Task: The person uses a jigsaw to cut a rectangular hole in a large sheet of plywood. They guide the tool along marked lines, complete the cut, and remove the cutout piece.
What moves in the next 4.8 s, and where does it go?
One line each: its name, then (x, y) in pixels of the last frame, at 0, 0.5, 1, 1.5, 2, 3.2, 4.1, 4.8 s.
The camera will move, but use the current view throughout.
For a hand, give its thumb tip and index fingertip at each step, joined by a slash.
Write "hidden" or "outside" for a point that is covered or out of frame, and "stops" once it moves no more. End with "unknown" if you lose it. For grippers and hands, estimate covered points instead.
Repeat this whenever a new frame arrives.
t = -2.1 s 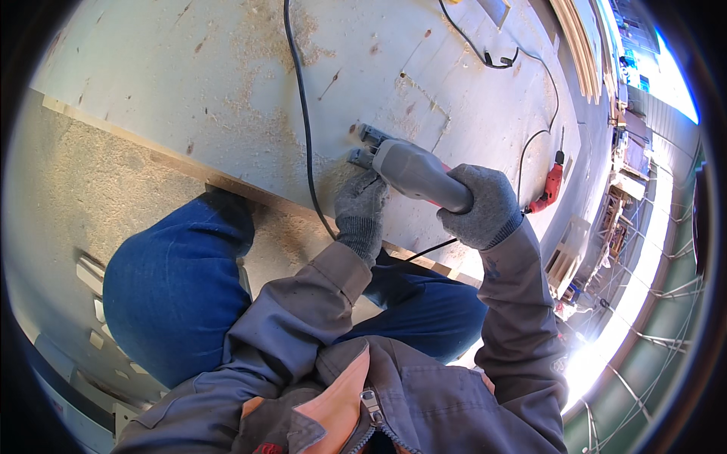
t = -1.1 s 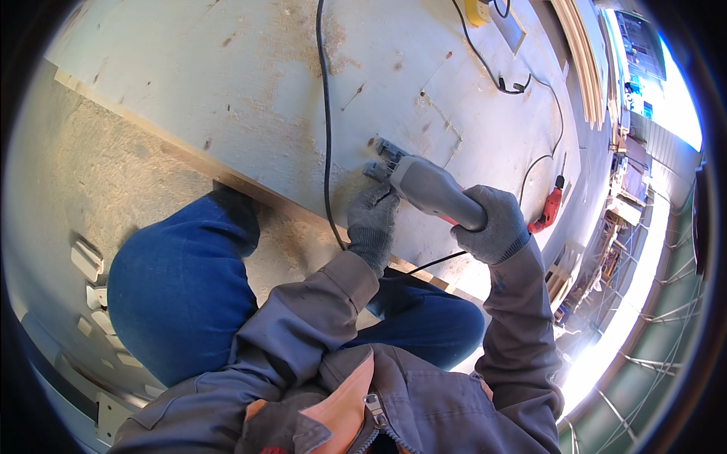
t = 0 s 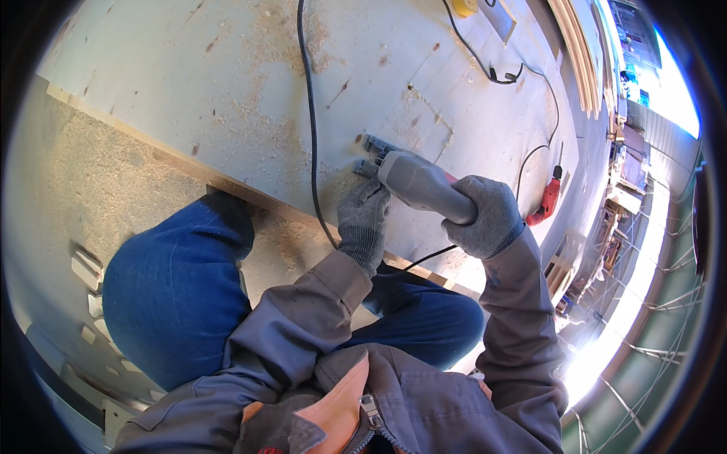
grey and red corded jigsaw: (419, 183) (417, 182) (418, 179) (425, 178) (427, 169) (445, 197) (447, 198) (455, 193)
left hand: (386, 189)/(388, 186) (384, 189)/(382, 184) (370, 183)/(373, 174) (420, 161)/(423, 123) (376, 169)/(379, 101) (429, 238)/(455, 203) (442, 238)/(469, 221) (451, 231)/(466, 211)
right hand: (450, 223)/(451, 197) (450, 220)/(450, 194) (451, 205)/(449, 184) (440, 185)/(448, 156) (462, 201)/(474, 175) (454, 241)/(471, 210) (464, 238)/(479, 219) (469, 225)/(481, 212)

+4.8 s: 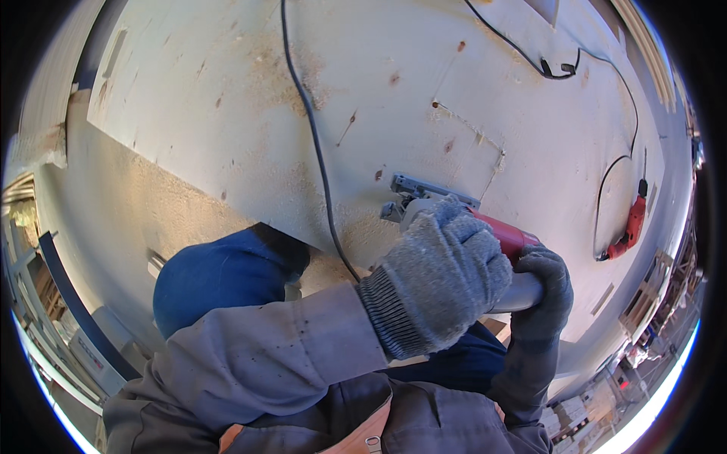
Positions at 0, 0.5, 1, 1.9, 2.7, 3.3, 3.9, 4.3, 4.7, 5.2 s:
grey and red corded jigsaw: (488, 238) (454, 219) (461, 210) (422, 213) (450, 222) (462, 220) (466, 225) (465, 224) (461, 224) (452, 223)
left hand: (471, 292)/(490, 269) (468, 289)/(493, 254) (387, 242)/(365, 177) (481, 270)/(489, 241) (476, 354)/(484, 342) (459, 240)/(464, 240) (450, 237)/(463, 245) (451, 239)/(463, 243) (450, 241)/(460, 246) (436, 238)/(446, 238)
right hand: (512, 275)/(526, 261) (514, 266)/(521, 249) (522, 246)/(527, 218) (485, 281)/(492, 239) (482, 272)/(490, 232) (470, 284)/(477, 245) (472, 296)/(480, 256) (471, 293)/(479, 256) (470, 292)/(477, 256) (465, 289)/(473, 253)

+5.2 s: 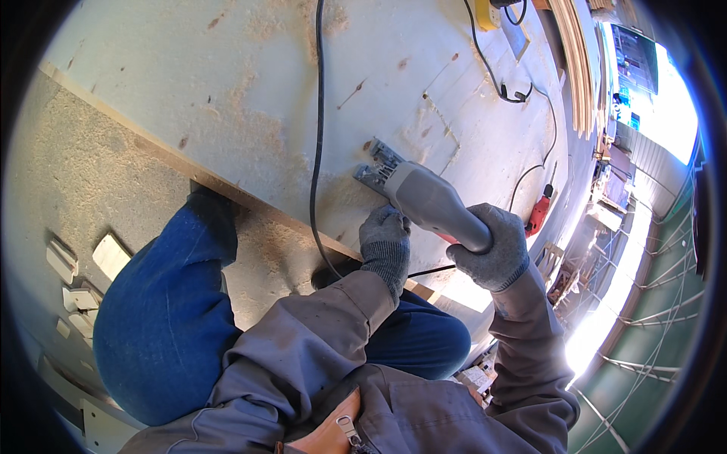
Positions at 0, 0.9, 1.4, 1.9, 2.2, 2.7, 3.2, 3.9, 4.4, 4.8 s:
grey and red corded jigsaw: (426, 199) (422, 201) (424, 199) (428, 197) (426, 197) (436, 207) (483, 256) (456, 366) (389, 390) (388, 386)
left hand: (396, 212)/(406, 212) (387, 210)/(396, 213) (387, 209)/(397, 215) (387, 205)/(397, 212) (386, 205)/(396, 211) (397, 213)/(404, 218) (442, 253)/(450, 248) (398, 380)/(409, 359) (364, 374)/(391, 361) (364, 375)/(388, 357)
right hand: (453, 251)/(460, 222) (446, 253)/(453, 222) (448, 248)/(454, 219) (449, 246)/(455, 216) (448, 246)/(453, 216) (459, 264)/(465, 228) (498, 323)/(512, 292) (441, 412)/(464, 397) (354, 425)/(387, 423) (348, 420)/(377, 417)

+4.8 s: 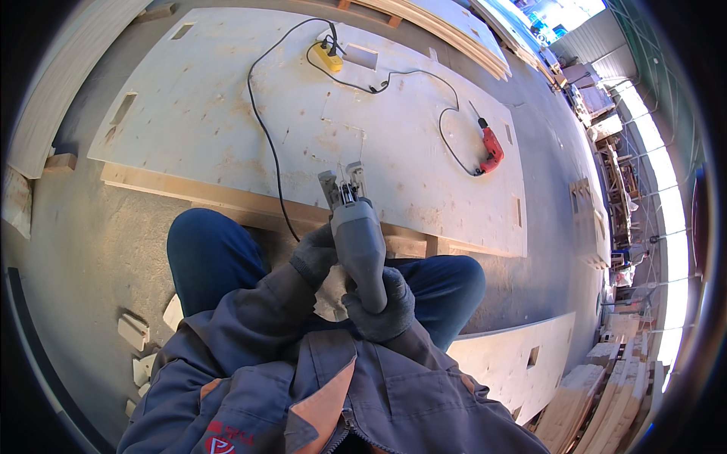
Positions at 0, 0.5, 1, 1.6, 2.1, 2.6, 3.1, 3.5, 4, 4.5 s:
grey and red corded jigsaw: (357, 238) (353, 235) (352, 234) (346, 236) (355, 230) (354, 231) (351, 207) (334, 177) (326, 170) (313, 157)
left hand: (339, 242)/(350, 223) (339, 242)/(351, 227) (339, 249)/(349, 232) (328, 252)/(337, 240) (306, 213)/(312, 209) (313, 166)/(318, 160) (238, 160)/(234, 154) (247, 151)/(242, 145) (258, 147)/(252, 139) (280, 139)/(277, 134)
right hand: (350, 297)/(367, 274) (341, 295)/(360, 270) (341, 284)/(356, 262) (349, 262)/(356, 247) (355, 257)/(364, 242) (356, 260)/(361, 249) (354, 236)/(359, 223) (335, 204)/(343, 192) (325, 184)/(333, 182) (293, 151)/(302, 158)

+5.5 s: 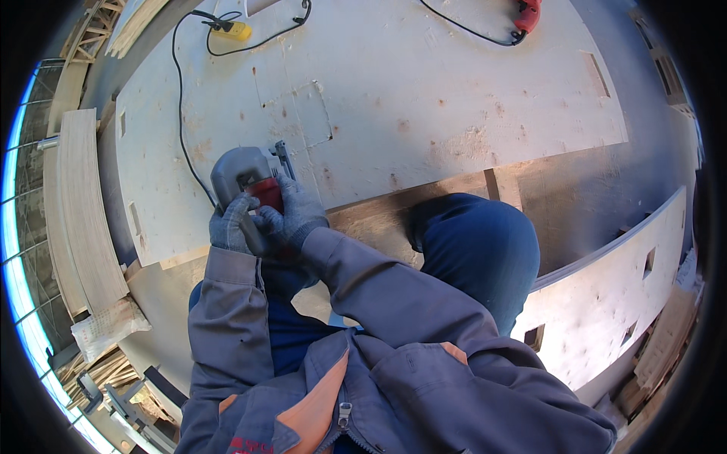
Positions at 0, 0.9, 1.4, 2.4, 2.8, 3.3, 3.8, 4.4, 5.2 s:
grey and red corded jigsaw: (252, 191) (248, 196) (247, 189) (246, 189) (245, 188) (245, 185) (244, 179) (242, 175) (241, 167)
left hand: (245, 199)/(245, 192) (236, 210)/(248, 203) (237, 202)/(248, 194) (242, 204)/(242, 194) (236, 202)/(248, 197) (242, 199)/(244, 192) (238, 193)/(241, 187) (236, 192)/(240, 180) (234, 182)/(237, 174)
right hand: (265, 210)/(284, 173) (262, 212)/(283, 178) (260, 207)/(282, 174) (260, 210)/(281, 174) (260, 208)/(281, 172) (261, 206)/(281, 169) (259, 199)/(280, 165) (258, 195)/(277, 161) (256, 187)/(275, 155)

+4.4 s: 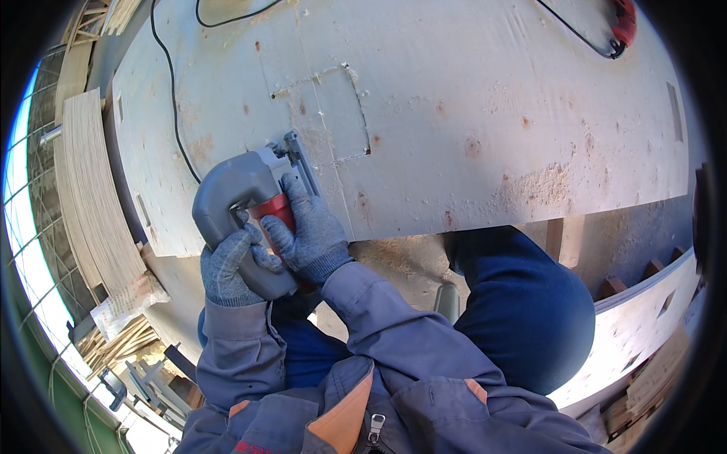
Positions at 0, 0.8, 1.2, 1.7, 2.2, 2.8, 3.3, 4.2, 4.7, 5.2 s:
grey and red corded jigsaw: (247, 203) (244, 194) (242, 189) (240, 182) (238, 178) (236, 171) (234, 165) (230, 155) (229, 148) (227, 144)
left hand: (240, 238)/(243, 214) (235, 227)/(239, 208) (233, 222)/(238, 206) (227, 214)/(232, 195) (223, 210)/(230, 191) (218, 202)/(231, 188) (213, 199)/(222, 177) (210, 190)/(218, 168) (206, 181)/(218, 160) (209, 177)/(214, 154)
right hand: (270, 224)/(293, 173) (266, 216)/(290, 165) (264, 212)/(287, 160) (262, 203)/(287, 157) (260, 199)/(285, 155) (256, 194)/(282, 145) (254, 188)/(280, 141) (251, 178)/(277, 130) (249, 173)/(275, 129) (249, 168)/(274, 123)

